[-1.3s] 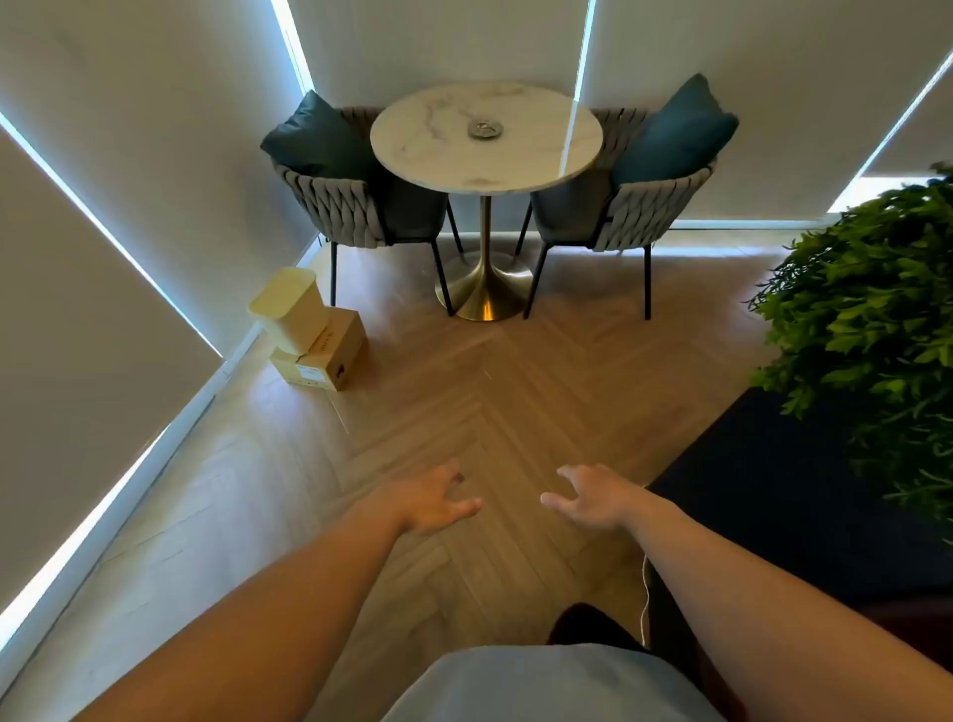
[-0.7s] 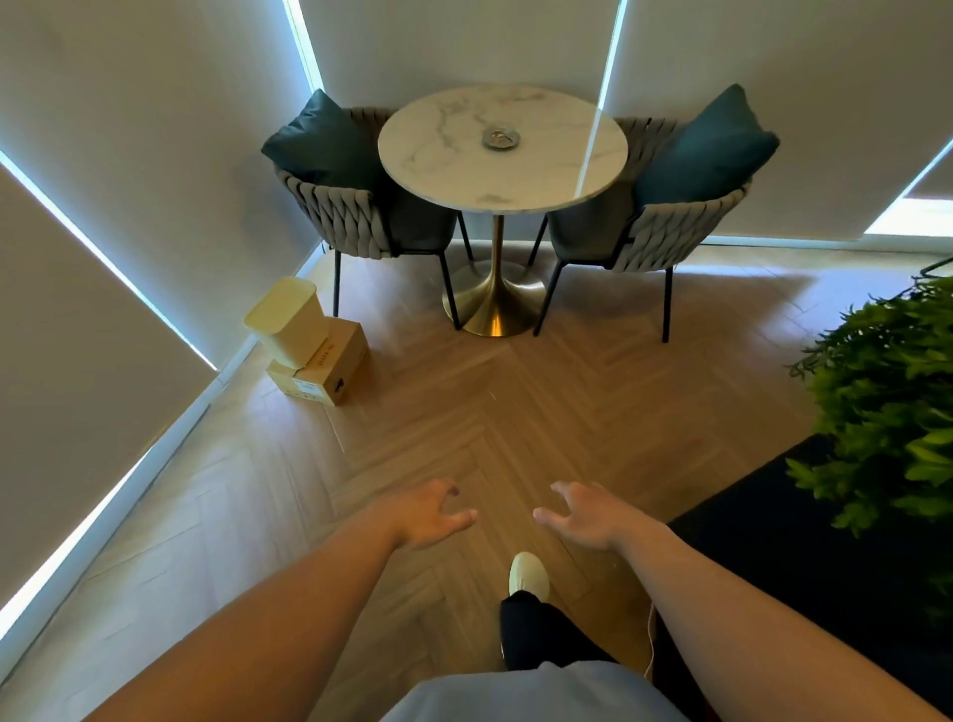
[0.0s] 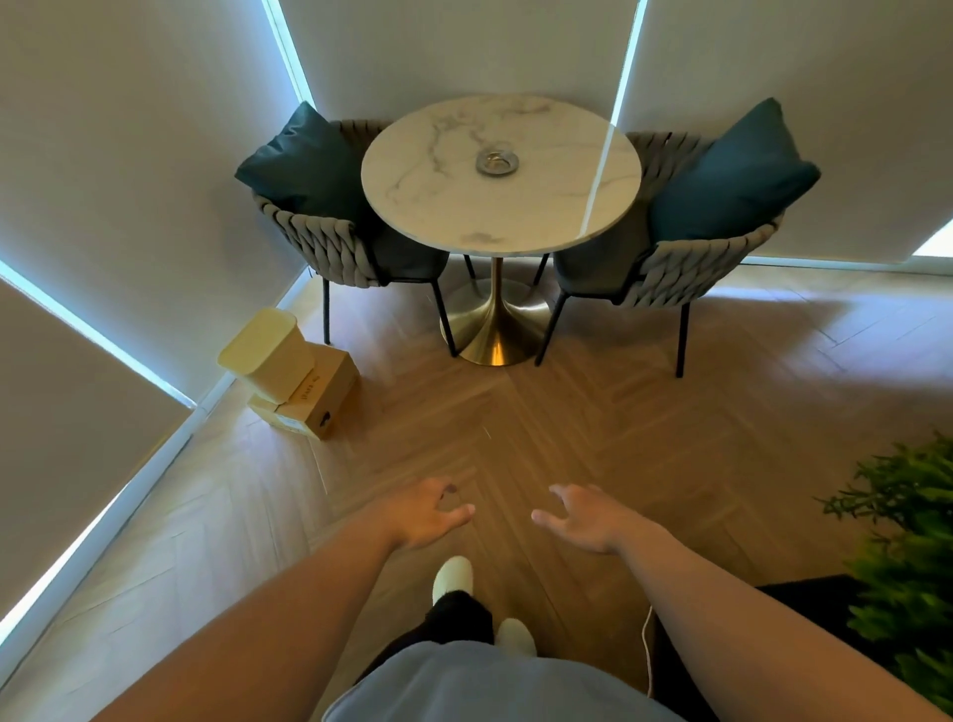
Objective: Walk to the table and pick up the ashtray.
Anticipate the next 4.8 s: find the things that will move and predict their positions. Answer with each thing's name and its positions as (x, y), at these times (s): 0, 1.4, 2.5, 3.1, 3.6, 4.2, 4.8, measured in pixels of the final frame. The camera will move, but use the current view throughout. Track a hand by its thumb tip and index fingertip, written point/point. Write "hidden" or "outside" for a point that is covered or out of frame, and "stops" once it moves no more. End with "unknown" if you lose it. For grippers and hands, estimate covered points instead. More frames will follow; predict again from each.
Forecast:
left hand: (475, 506)/(455, 485) (446, 293)/(440, 299) (478, 197)/(467, 208) (471, 173)/(464, 177) (481, 174)/(469, 165) (488, 174)/(481, 151) (492, 173)/(482, 154)
right hand: (531, 510)/(552, 483) (496, 286)/(514, 284) (515, 197)/(531, 202) (505, 174)/(521, 180) (507, 171)/(521, 158) (504, 170)/(517, 148) (503, 173)/(513, 151)

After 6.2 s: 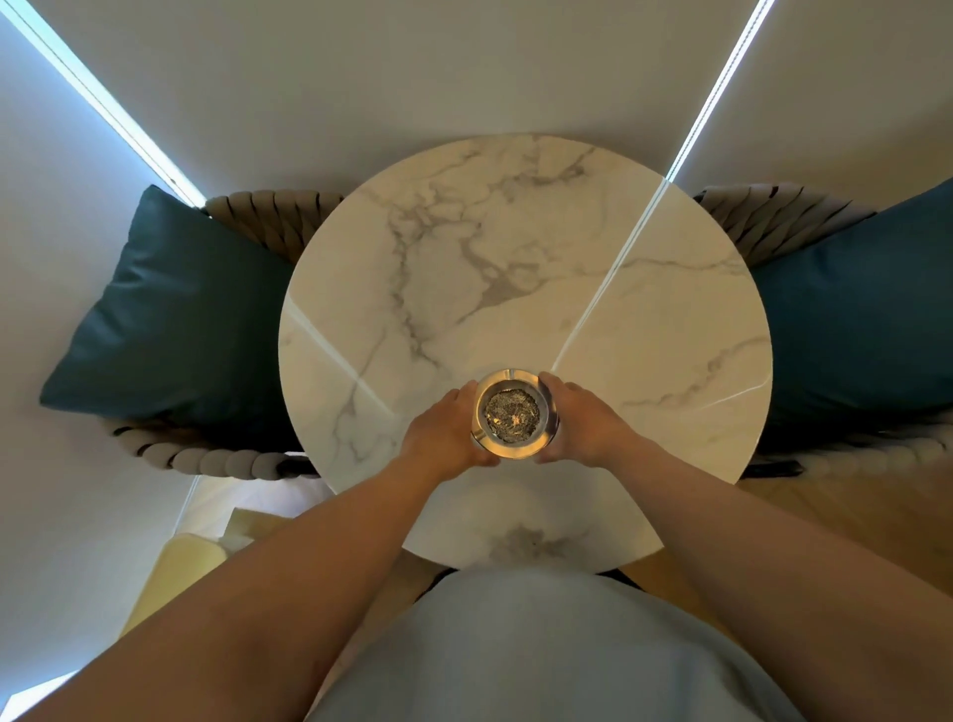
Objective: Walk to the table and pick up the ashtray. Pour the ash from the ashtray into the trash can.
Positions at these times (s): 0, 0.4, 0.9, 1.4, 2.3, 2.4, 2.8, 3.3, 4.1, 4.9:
round metal ashtray: (512, 414) (503, 437) (503, 489) (454, 591) outside outside outside (91, 662) (183, 588) (169, 581)
left hand: (504, 461)/(481, 387) (492, 488)/(476, 417) (505, 551)/(474, 473) (475, 673)/(421, 594) outside outside outside (105, 695)/(28, 702) (173, 646)/(98, 639) (186, 649)/(101, 640)
right hand: (533, 463)/(536, 382) (518, 492)/(527, 403) (526, 549)/(521, 447) (500, 653)/(458, 541) outside outside (71, 704)/(34, 692) (100, 635)/(94, 629) (194, 578)/(195, 576) (178, 567)/(174, 571)

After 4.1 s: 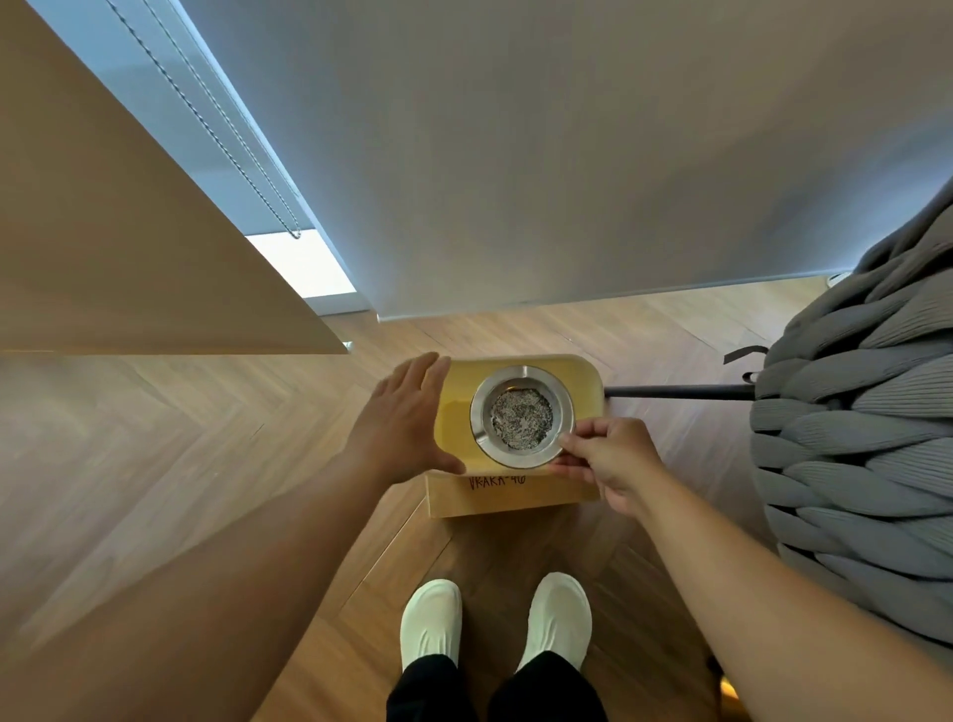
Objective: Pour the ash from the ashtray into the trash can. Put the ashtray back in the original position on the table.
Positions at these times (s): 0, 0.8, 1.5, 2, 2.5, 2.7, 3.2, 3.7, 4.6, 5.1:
round metal ashtray: (521, 417) (525, 392) (518, 402) (522, 402) (525, 399) (540, 393) (532, 390) (530, 396) (684, 432) outside
left hand: (466, 473)/(443, 353) (455, 477)/(435, 349) (456, 476)/(436, 349) (459, 477)/(435, 348) (461, 463)/(439, 348) (472, 443)/(451, 350) (490, 446)/(477, 349) (523, 446)/(497, 359) (687, 601)/(583, 365) unknown
right hand: (558, 443)/(559, 441) (561, 407)/(561, 410) (558, 432)/(554, 430) (563, 432)/(560, 428) (568, 429)/(564, 424) (575, 418)/(570, 415) (572, 416)/(573, 410) (572, 420)/(581, 373) (772, 551)/(756, 373) outside

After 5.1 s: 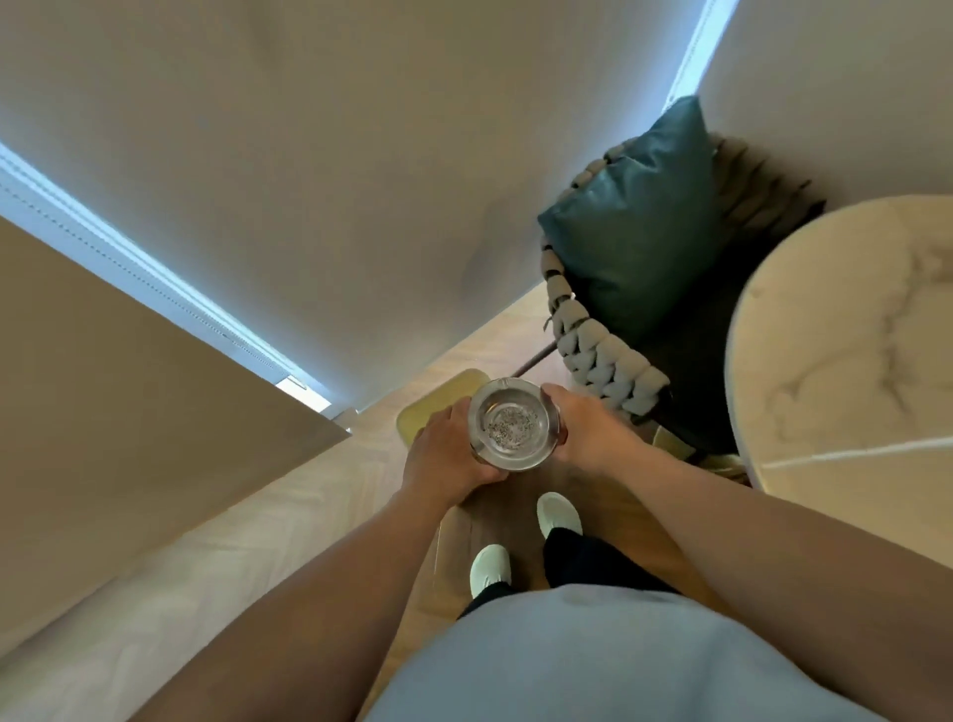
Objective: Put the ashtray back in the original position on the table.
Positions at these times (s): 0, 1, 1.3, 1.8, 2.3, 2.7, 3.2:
round metal ashtray: (511, 423) outside outside outside outside outside outside
left hand: (514, 470)/(481, 404) outside/(905, 683) outside outside outside outside outside
right hand: (541, 443)/(533, 396) outside outside outside outside outside outside

